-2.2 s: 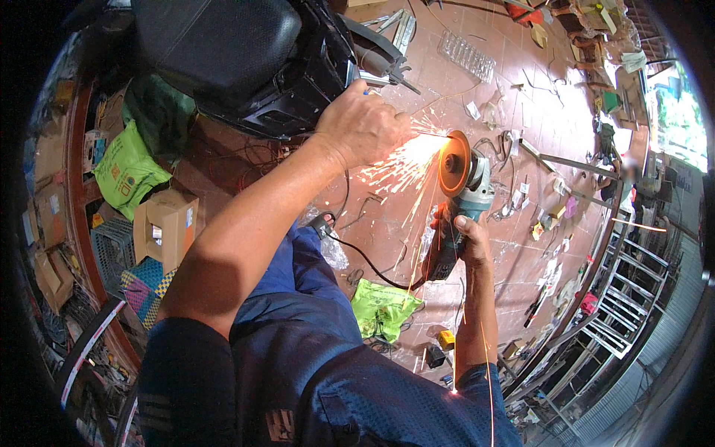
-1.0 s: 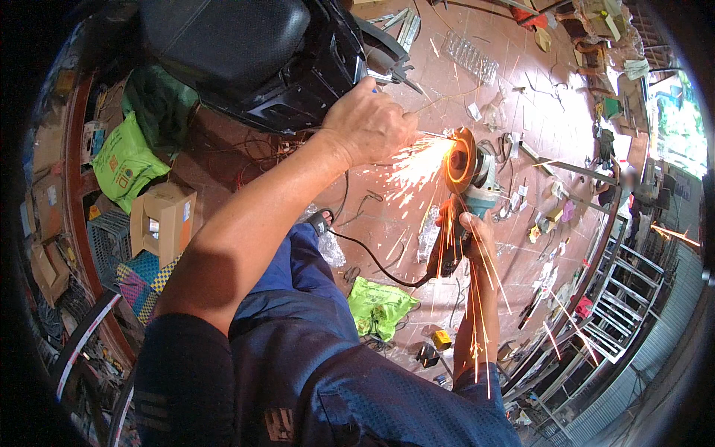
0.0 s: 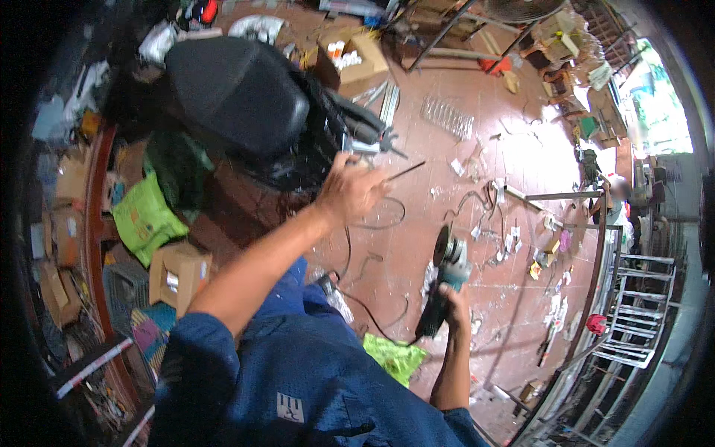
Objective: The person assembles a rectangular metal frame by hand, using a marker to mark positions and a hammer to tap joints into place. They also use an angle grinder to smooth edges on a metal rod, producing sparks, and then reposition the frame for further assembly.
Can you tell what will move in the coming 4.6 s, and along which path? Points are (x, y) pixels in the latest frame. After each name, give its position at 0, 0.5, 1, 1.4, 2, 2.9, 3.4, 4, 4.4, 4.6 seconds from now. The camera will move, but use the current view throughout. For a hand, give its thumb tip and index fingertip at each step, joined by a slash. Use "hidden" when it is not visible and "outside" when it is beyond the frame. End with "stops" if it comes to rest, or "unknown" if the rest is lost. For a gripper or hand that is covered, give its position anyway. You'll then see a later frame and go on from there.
teal angle grinder: (445, 286) (409, 344) (412, 346) (425, 326) (444, 244) (422, 195) stops
blue T-handle hex key: (391, 178) (387, 248) (397, 261) (384, 178) (372, 140) (377, 135) stops
left hand: (388, 190)/(381, 185) (388, 253)/(402, 248) (403, 266)/(407, 256) (380, 187)/(382, 181) (372, 143)/(358, 142) (378, 135)/(363, 137) stops
right hand: (441, 287)/(440, 276) (414, 335)/(414, 332) (416, 339)/(415, 335) (427, 322)/(425, 314) (442, 246)/(434, 237) (419, 199)/(413, 194) stops

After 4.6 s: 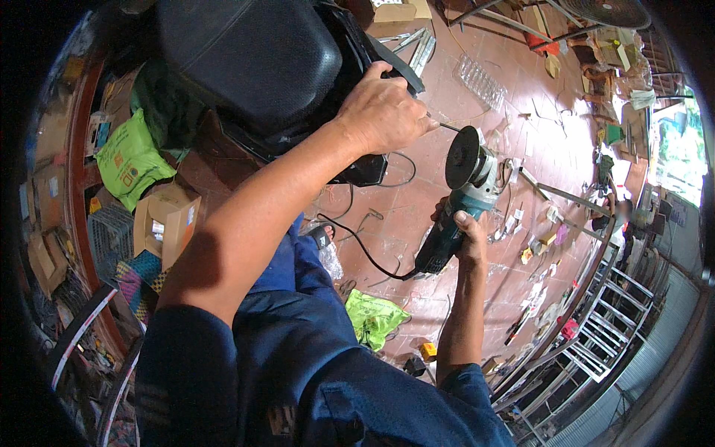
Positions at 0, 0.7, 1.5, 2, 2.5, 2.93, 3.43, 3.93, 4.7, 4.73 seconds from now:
teal angle grinder: (460, 208) (473, 268) (468, 263) (455, 260) (471, 235) (420, 193) (423, 157) (414, 151) stops
blue T-handle hex key: (431, 121) (436, 219) (433, 285) (414, 257) (382, 214) (340, 157) hidden hidden (398, 227) (401, 241)
left hand: (429, 123)/(412, 119) (450, 231)/(438, 224) (429, 290)/(454, 267) (421, 289)/(435, 257) (420, 214)/(418, 208) (376, 111)/(336, 149) (403, 124)/(366, 145) (378, 128)/(351, 144) (420, 198)/(409, 207) (421, 216)/(412, 227)
right hand: (460, 215)/(451, 196) (485, 265)/(472, 243) (461, 250)/(446, 242) (452, 254)/(436, 242) (466, 238)/(454, 223) (409, 192)/(411, 198) (411, 154)/(422, 166) (390, 164)/(389, 173) (405, 303)/(403, 298) (405, 308)/(404, 301)

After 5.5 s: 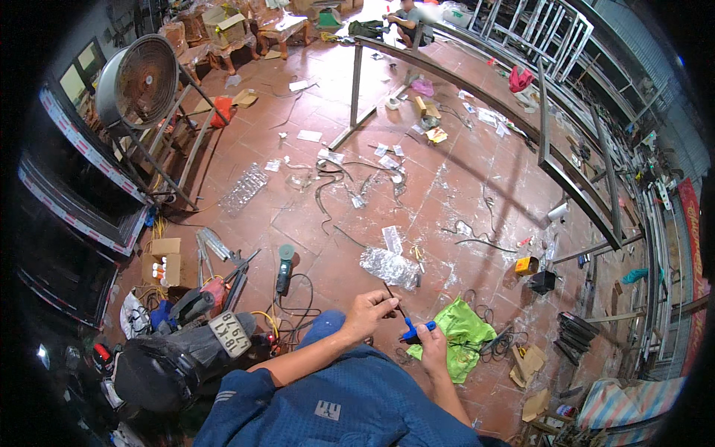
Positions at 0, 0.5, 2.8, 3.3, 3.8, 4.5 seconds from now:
blue T-handle hex key: (406, 317) (466, 257) (509, 243) (506, 237) (504, 235) (501, 231)
left hand: (396, 302)/(400, 304) (461, 224)/(462, 229) unknown
right hand: (420, 327)/(414, 328) (469, 272)/(466, 266) (512, 243)/(511, 246) stops

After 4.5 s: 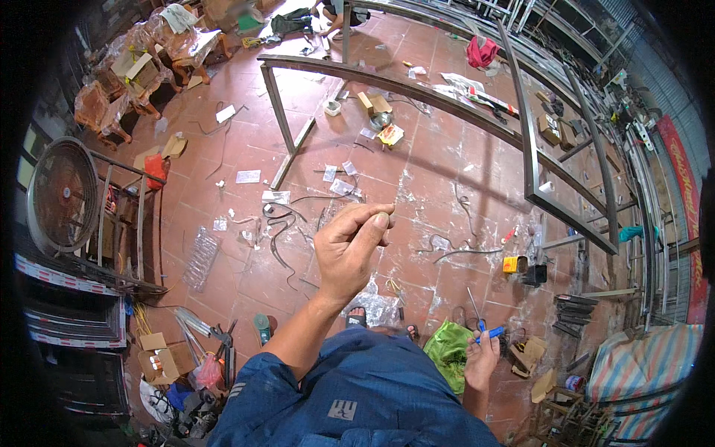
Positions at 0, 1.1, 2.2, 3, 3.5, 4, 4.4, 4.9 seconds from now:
blue T-handle hex key: (479, 320) (470, 306) (476, 225) (502, 202) (506, 190) (511, 190) (514, 202) (520, 218)
dark rectangular metal frame: (564, 140) (564, 140) (564, 140) (564, 140) (564, 140) (571, 149) (572, 169) (572, 153)
left hand: (381, 217)/(388, 208) (466, 305)/(468, 299) (480, 224)/(479, 230) (503, 202)/(498, 207) (520, 186)/(516, 199) (537, 202)/(528, 208) (521, 198)/(516, 207) (517, 194)/(515, 203)
right hand: (487, 333)/(487, 331) (473, 314)/(463, 304) (551, 275)/(546, 275) (532, 250)/(531, 249) (527, 243)/(526, 245) (542, 261)/(540, 264) (610, 264)/(602, 264) (617, 259)/(608, 259)

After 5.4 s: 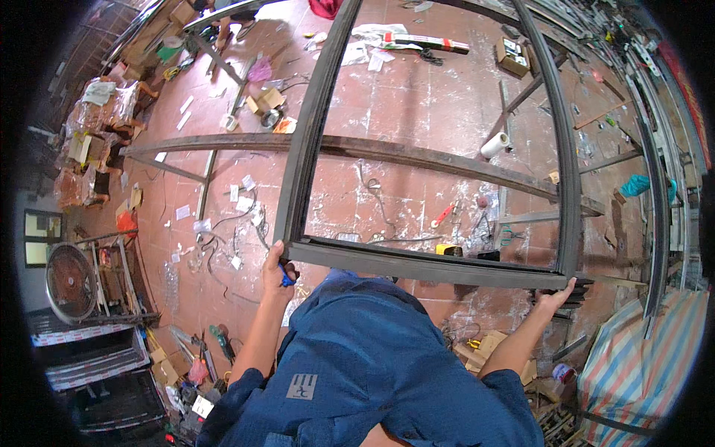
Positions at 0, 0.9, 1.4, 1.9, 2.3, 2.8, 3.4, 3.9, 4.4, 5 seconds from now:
blue T-handle hex key: (284, 272) (275, 268) (277, 271) (256, 274) (264, 264) (334, 284) (369, 293) (305, 269) (272, 268) (275, 267)
dark rectangular metal frame: (438, 123) (452, 145) (442, 151) (433, 149) (433, 153) (457, 148) (467, 161) (430, 129) (431, 144) (432, 143)
left hand: (278, 241)/(283, 251) (270, 239)/(280, 244) (273, 238)/(279, 247) (250, 245)/(261, 250) (248, 235)/(260, 244) (326, 246)/(345, 245) (363, 256)/(378, 260) (279, 245)/(293, 241) (250, 241)/(259, 239) (252, 240)/(262, 236)
right hand: (575, 279)/(564, 274) (576, 278)/(562, 278) (574, 280)/(558, 284) (556, 304)/(546, 292) (541, 294)/(526, 283) (542, 294)/(528, 292) (540, 296)/(524, 298) (541, 292)/(534, 284) (551, 289)/(546, 282) (556, 294)/(551, 286)

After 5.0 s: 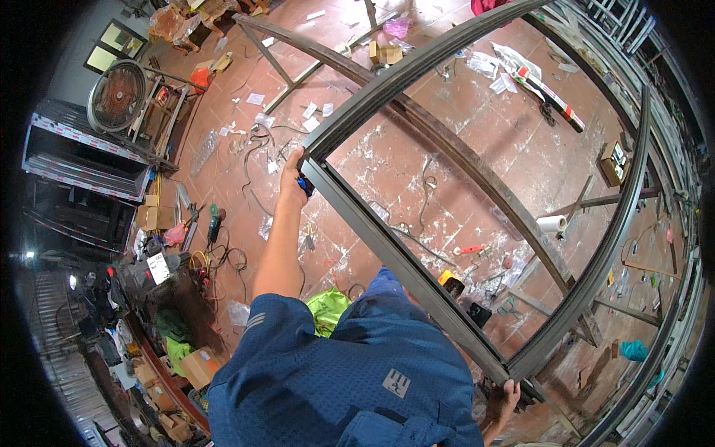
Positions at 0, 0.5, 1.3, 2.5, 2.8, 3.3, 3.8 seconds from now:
dark rectangular metal frame: (503, 179) (521, 169) (526, 174) (525, 176) (521, 170) (510, 170) (495, 181)
right hand: (512, 380)/(512, 372) (520, 360)/(515, 356) (521, 356)/(514, 354) (524, 356)/(517, 353) (526, 356)/(518, 353) (527, 354)/(522, 354) (531, 360)/(523, 356)

